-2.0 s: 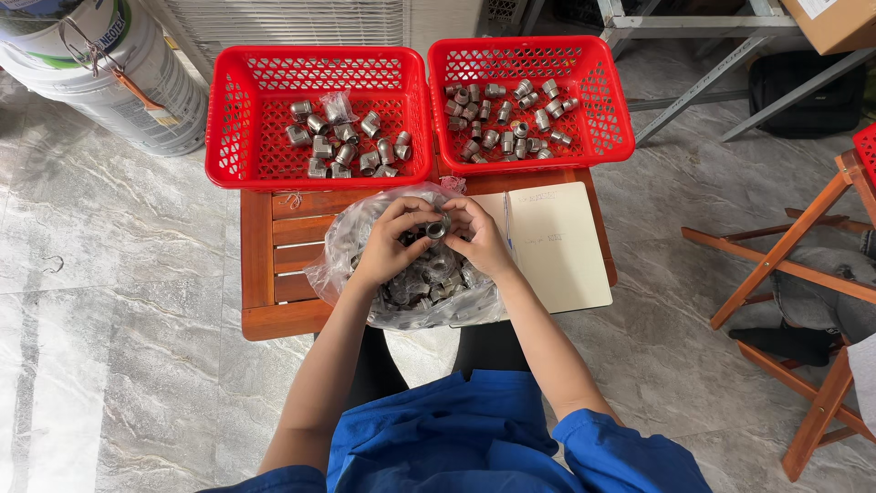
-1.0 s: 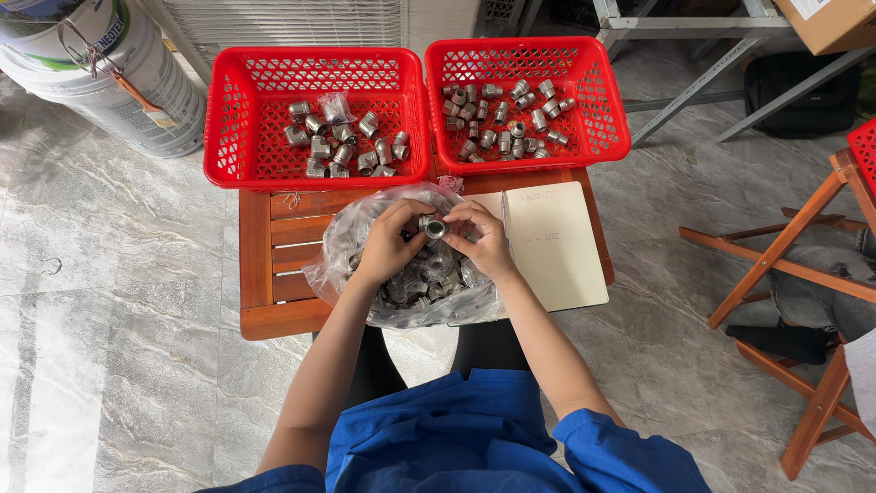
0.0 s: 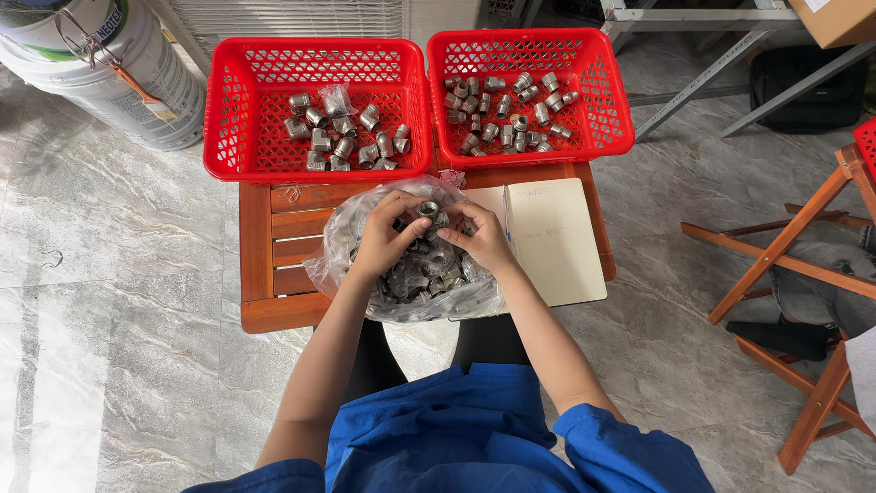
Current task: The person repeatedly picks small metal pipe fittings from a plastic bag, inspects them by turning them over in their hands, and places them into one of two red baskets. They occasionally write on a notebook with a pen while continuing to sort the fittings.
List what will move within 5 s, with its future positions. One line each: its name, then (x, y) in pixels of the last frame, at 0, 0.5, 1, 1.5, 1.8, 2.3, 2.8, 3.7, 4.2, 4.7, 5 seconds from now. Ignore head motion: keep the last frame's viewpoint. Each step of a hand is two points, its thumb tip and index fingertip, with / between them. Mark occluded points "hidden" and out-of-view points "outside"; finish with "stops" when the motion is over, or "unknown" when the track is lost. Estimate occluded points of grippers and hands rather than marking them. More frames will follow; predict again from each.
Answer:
metal elbow pipe fitting: (433, 214) (434, 218) (445, 214) (439, 219) (429, 219) (359, 124) (366, 126) stops
blue and clear ballpoint pen: (508, 214) (508, 214) (508, 214) (508, 214) (508, 214) (508, 214) (508, 214) (526, 239) (616, 216) (600, 219) (599, 210)
left hand: (431, 219)/(430, 199) (430, 215)/(431, 206) (438, 230)/(444, 212) (439, 232)/(444, 204) (435, 229)/(436, 206) (364, 152)/(342, 126) (457, 273)/(462, 229) (350, 277)/(327, 238) (352, 272)/(326, 235) stops
right hand: (438, 230)/(439, 214) (437, 235)/(442, 227) (447, 226)/(454, 202) (441, 226)/(451, 216) (449, 214)/(450, 222) (448, 210)/(446, 222) (465, 237)/(464, 238) (532, 230)/(511, 217) (627, 198)/(614, 186) (571, 195)/(581, 204) (575, 187)/(578, 196)

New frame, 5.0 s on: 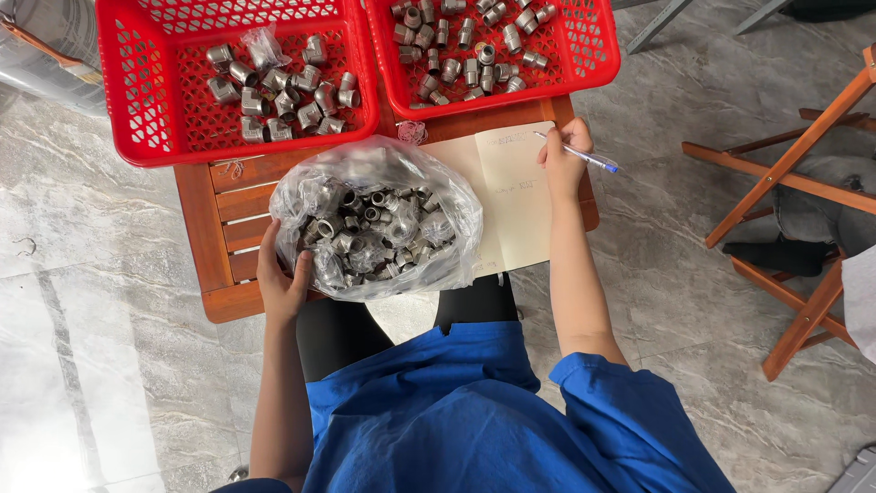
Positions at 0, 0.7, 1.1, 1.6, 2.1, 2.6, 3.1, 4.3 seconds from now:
blue and clear ballpoint pen: (579, 153) (569, 152) (595, 148) (580, 207) (577, 211) (579, 206) (531, 198) hidden
right hand: (553, 129)/(556, 139) (546, 132)/(548, 140) (558, 134)/(569, 138) (553, 179)/(555, 193) (554, 186)/(557, 197) (561, 170)/(560, 187) (518, 179)/(527, 165) (380, 214)/(393, 193)

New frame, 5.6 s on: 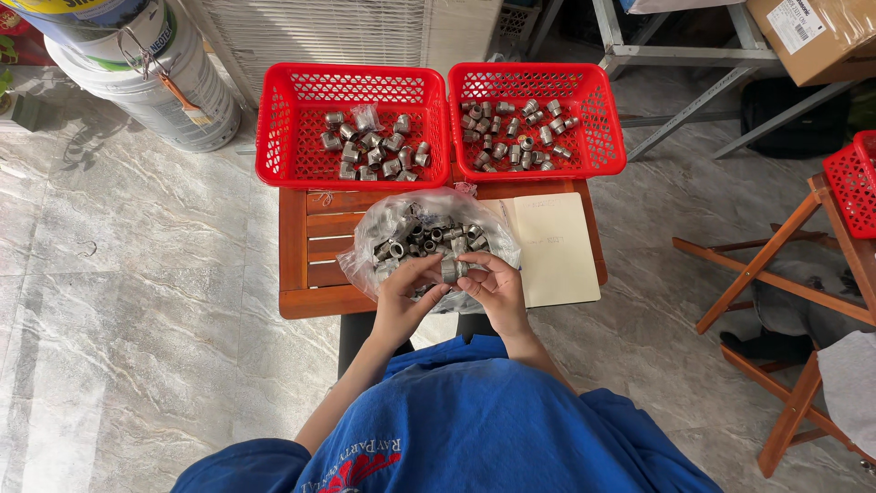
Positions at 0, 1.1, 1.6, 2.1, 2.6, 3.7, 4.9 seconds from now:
straight metal pipe fitting: (453, 270) (454, 304) (460, 308) (457, 307) (462, 302) (459, 303) (452, 293)
left hand: (448, 287)/(440, 255) (460, 318)/(461, 292) (452, 321)/(453, 297) (461, 321)/(462, 299) (469, 313)/(470, 299) (450, 316)/(450, 297) (446, 309)/(443, 282)
right hand: (458, 281)/(460, 260) (451, 317)/(451, 295) (467, 317)/(468, 296) (459, 312)/(458, 294) (458, 305)/(454, 289) (468, 312)/(467, 296) (468, 302)/(465, 288)

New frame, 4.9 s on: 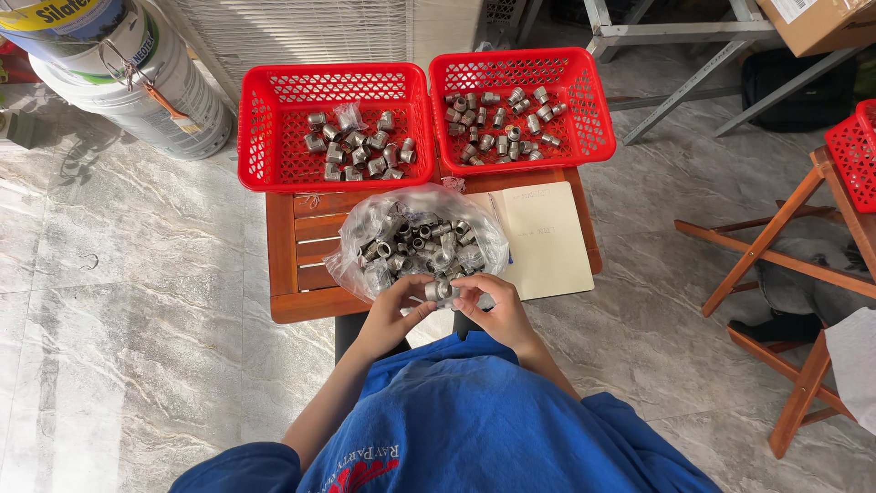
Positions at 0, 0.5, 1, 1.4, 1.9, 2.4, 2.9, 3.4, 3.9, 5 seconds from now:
blue and clear ballpoint pen: (501, 229) (501, 229) (501, 229) (501, 229) (501, 229) (498, 222) (565, 197) (604, 214) (589, 225) (572, 207)
straight metal pipe fitting: (439, 290) (389, 111) hidden hidden hidden hidden hidden hidden hidden hidden
left hand: (434, 307)/(430, 279) (393, 122)/(383, 107) (453, 122)/(460, 117) (485, 150)/(492, 123) (455, 288)/(451, 255) (444, 281)/(452, 252) (444, 278)/(452, 250) (443, 277)/(452, 249) stops
right hand: (455, 299)/(451, 284) (496, 300)/(492, 290) (549, 303)/(546, 297) (524, 297)/(523, 287) (500, 219)/(506, 213) (489, 210)/(500, 206) (571, 190)/(555, 179) (604, 188)/(588, 185) (561, 205)/(571, 211) (553, 189)/(553, 199)

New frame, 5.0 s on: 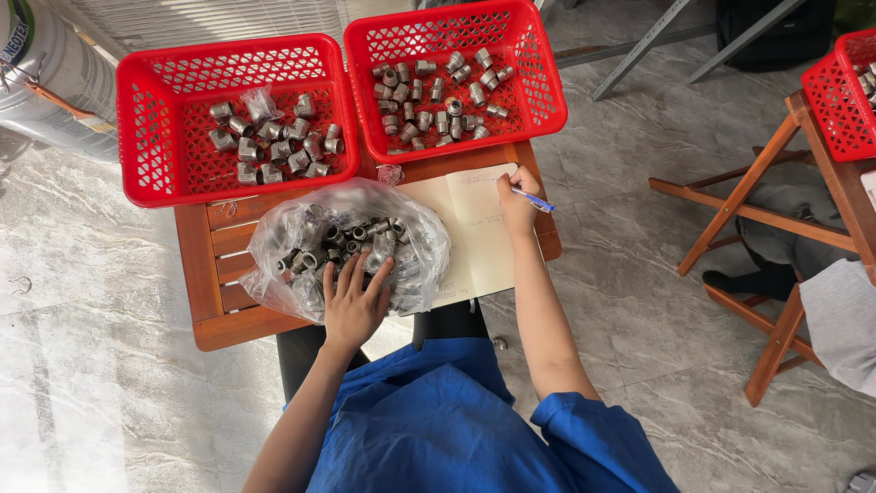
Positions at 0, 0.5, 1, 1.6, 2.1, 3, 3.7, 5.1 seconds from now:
blue and clear ballpoint pen: (527, 196) (548, 190) (459, 212) (441, 215) stops
straight metal pipe fitting: hidden hidden hidden hidden (395, 205) (369, 266) (368, 298) (362, 307)
left hand: (384, 284)/(391, 259) (384, 281)/(391, 255) (386, 286)/(392, 260) (373, 318)/(373, 296) (330, 338)/(332, 317) (356, 288)/(348, 257) (362, 319)/(355, 292) (341, 329)/(332, 310)
right hand: (508, 174)/(509, 186) (518, 164)/(525, 174) (475, 204)/(452, 185) (395, 234)/(382, 227) (405, 219)/(407, 224) (381, 280)/(377, 254) (368, 317)/(372, 285) (372, 318)/(374, 295)

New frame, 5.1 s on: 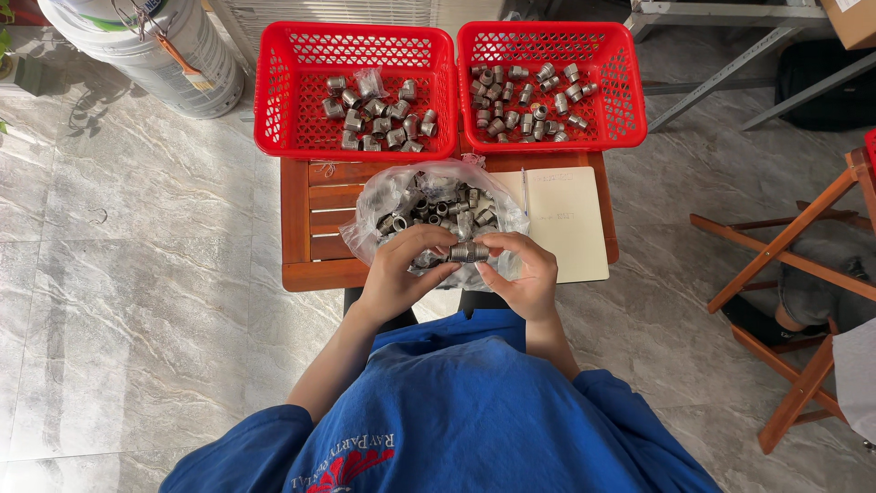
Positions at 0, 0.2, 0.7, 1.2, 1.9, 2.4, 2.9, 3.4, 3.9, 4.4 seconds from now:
blue and clear ballpoint pen: (526, 199) (526, 199) (526, 199) (526, 199) (526, 199) (526, 199) (526, 199) (526, 199) (534, 192) (623, 189)
straight metal pipe fitting: (468, 252) (468, 248) (468, 260) (466, 264) (463, 250) (468, 232) (566, 102) stops
left hand: (457, 262)/(458, 243) (457, 259)/(459, 238) (458, 267)/(449, 258) (456, 264)/(441, 268) (456, 260)/(451, 236) (455, 252)/(455, 234) (442, 260)/(447, 255) (456, 266)/(457, 259) (461, 280)/(470, 261) (459, 281)/(469, 261)
right hand: (475, 262)/(483, 242) (476, 258)/(484, 232) (475, 268)/(479, 258) (477, 267)/(481, 271) (472, 261)/(477, 235) (477, 233)/(468, 224) (581, 107)/(571, 100) (523, 190)/(529, 172) (530, 191)/(525, 162) (610, 182)/(620, 181)

